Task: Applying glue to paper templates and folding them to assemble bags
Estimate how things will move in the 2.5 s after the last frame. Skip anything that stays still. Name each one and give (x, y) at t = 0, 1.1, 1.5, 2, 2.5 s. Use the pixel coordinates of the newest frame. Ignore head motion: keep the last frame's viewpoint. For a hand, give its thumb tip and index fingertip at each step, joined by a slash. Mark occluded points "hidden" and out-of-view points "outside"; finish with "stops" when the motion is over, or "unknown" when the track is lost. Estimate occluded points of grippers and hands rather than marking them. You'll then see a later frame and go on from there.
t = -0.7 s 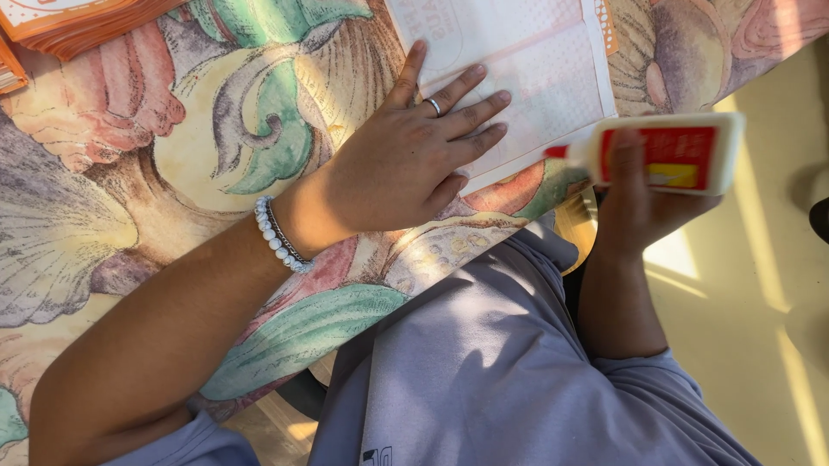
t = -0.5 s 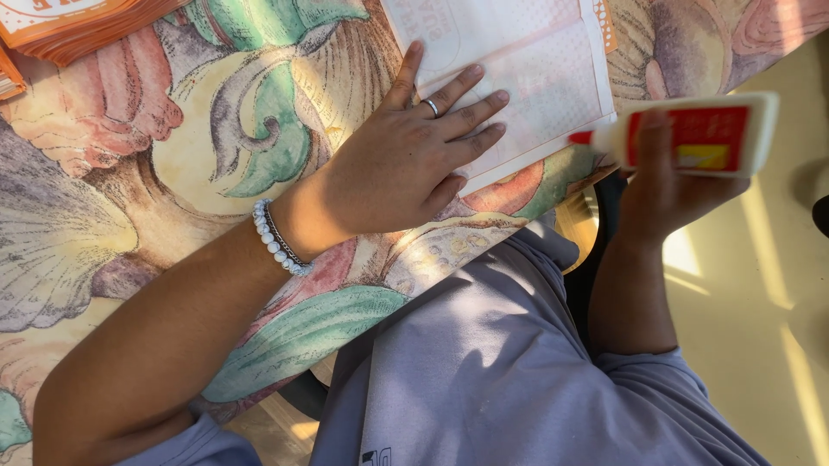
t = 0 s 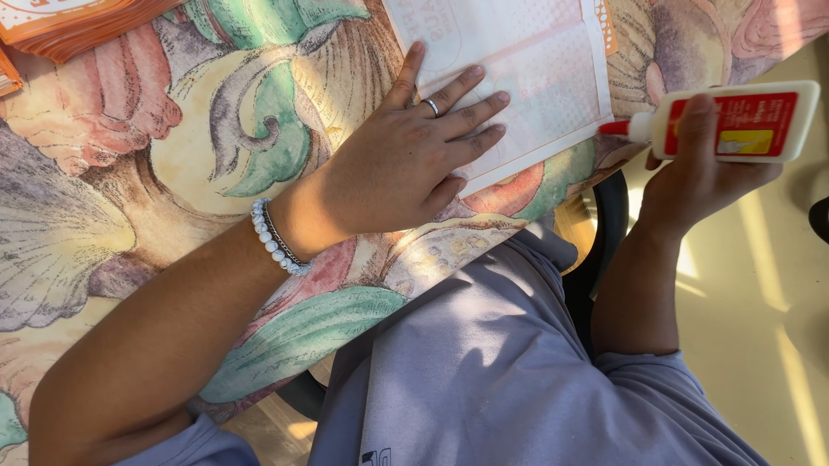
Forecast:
white glue bottle with red label: (723, 124) (727, 103) (720, 61) (738, 66) (738, 66)
white paper bag template: (508, 70) (508, 70) (508, 70) (492, 78) (572, 170)
left hand: (459, 179)/(502, 131) (459, 178)/(501, 132) (465, 180)/(500, 156) (448, 191)/(491, 180) (409, 45)/(449, 47)
right hand: (699, 100)/(743, 125) (725, 81)/(740, 101) (739, 39)/outside (544, 55)/outside (612, 103)/(580, 77)

